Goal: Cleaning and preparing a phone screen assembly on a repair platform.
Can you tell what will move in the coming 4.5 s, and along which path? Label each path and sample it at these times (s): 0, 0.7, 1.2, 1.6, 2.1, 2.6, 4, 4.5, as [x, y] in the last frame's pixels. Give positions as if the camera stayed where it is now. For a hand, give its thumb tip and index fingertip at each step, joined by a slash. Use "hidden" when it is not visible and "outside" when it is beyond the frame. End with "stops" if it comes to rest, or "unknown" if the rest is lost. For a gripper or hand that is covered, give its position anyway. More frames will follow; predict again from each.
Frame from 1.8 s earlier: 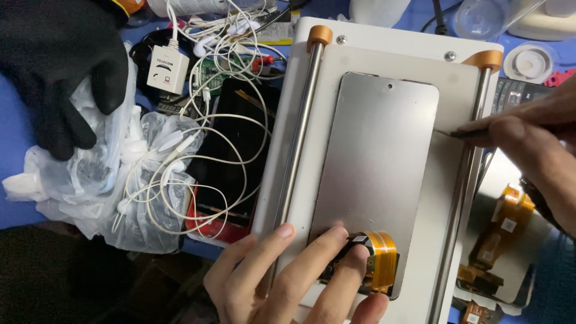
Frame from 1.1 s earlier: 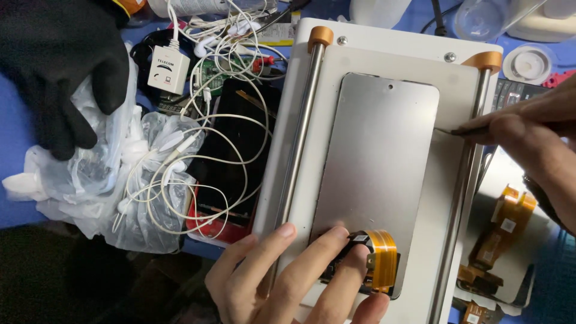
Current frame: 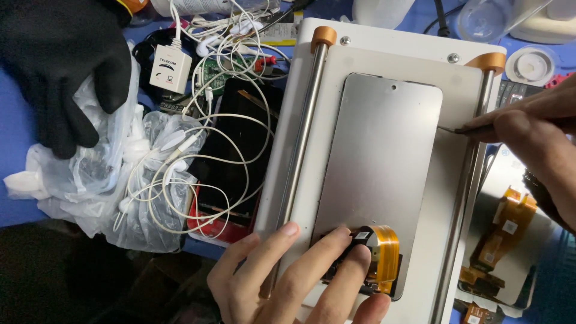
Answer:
thin metal scraping tool: [468, 131] [469, 139] [469, 139] [472, 139] [471, 131] [472, 128] hidden outside
left hand: [379, 295]/[355, 263] [380, 294]/[356, 261] [380, 294]/[356, 261] [382, 297]/[356, 264] [379, 295]/[356, 262] [379, 293]/[356, 264] outside outside
right hand: [496, 125]/[478, 129] [497, 136]/[481, 138] [498, 139]/[482, 139] [498, 135]/[480, 137] [500, 130]/[486, 132] [498, 125]/[481, 129] outside outside

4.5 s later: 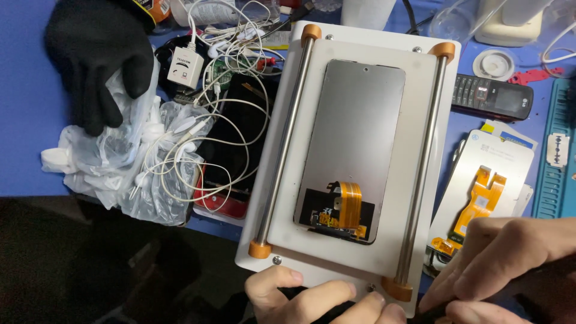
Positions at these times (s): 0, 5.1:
right hand: [444, 312]/[447, 312] [531, 320]/[545, 305]

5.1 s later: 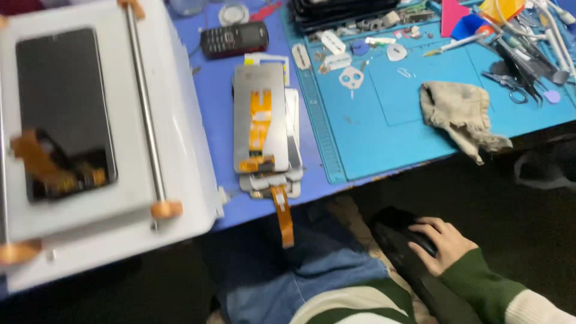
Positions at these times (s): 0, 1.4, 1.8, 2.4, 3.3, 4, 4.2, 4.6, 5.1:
grey cleaning cloth: [459, 115] hidden [396, 258] [281, 291] [259, 249] [147, 301] [152, 297] [195, 310] [226, 290]
clear plastic spray bottle: [187, 5] [187, 5] [187, 5] [187, 5] [420, 186] outside outside [312, 191] outside

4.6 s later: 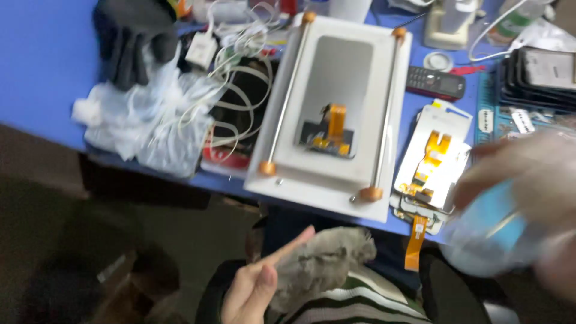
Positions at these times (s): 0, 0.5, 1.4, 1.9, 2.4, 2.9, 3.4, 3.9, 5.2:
grey cleaning cloth: [317, 263] [353, 255] [435, 237] [465, 224] [466, 89] [408, 77] [407, 87] [409, 68] [414, 60]
clear plastic spray bottle: [491, 232] [435, 10] [418, 34] stops
right hand: [461, 224]/[435, 209] outside [433, 249]/[421, 218] [455, 225]/[464, 218] [443, 83]/[429, 80] [417, 98]/[396, 86] [420, 119]/[394, 117] [418, 95]/[396, 86] [414, 101]/[401, 89]

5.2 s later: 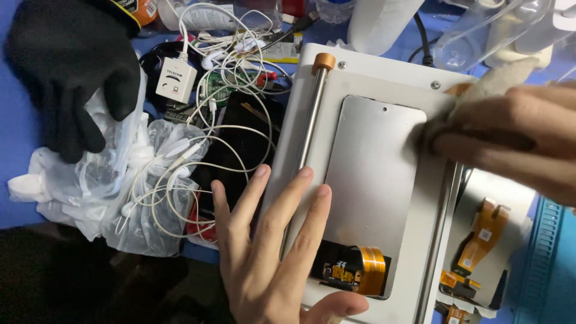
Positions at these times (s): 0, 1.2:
grey cleaning cloth: [468, 108] [463, 135]
left hand: [364, 296]/[320, 196] [376, 300]/[322, 196]
right hand: [459, 171]/[442, 150] [462, 187]/[438, 182]

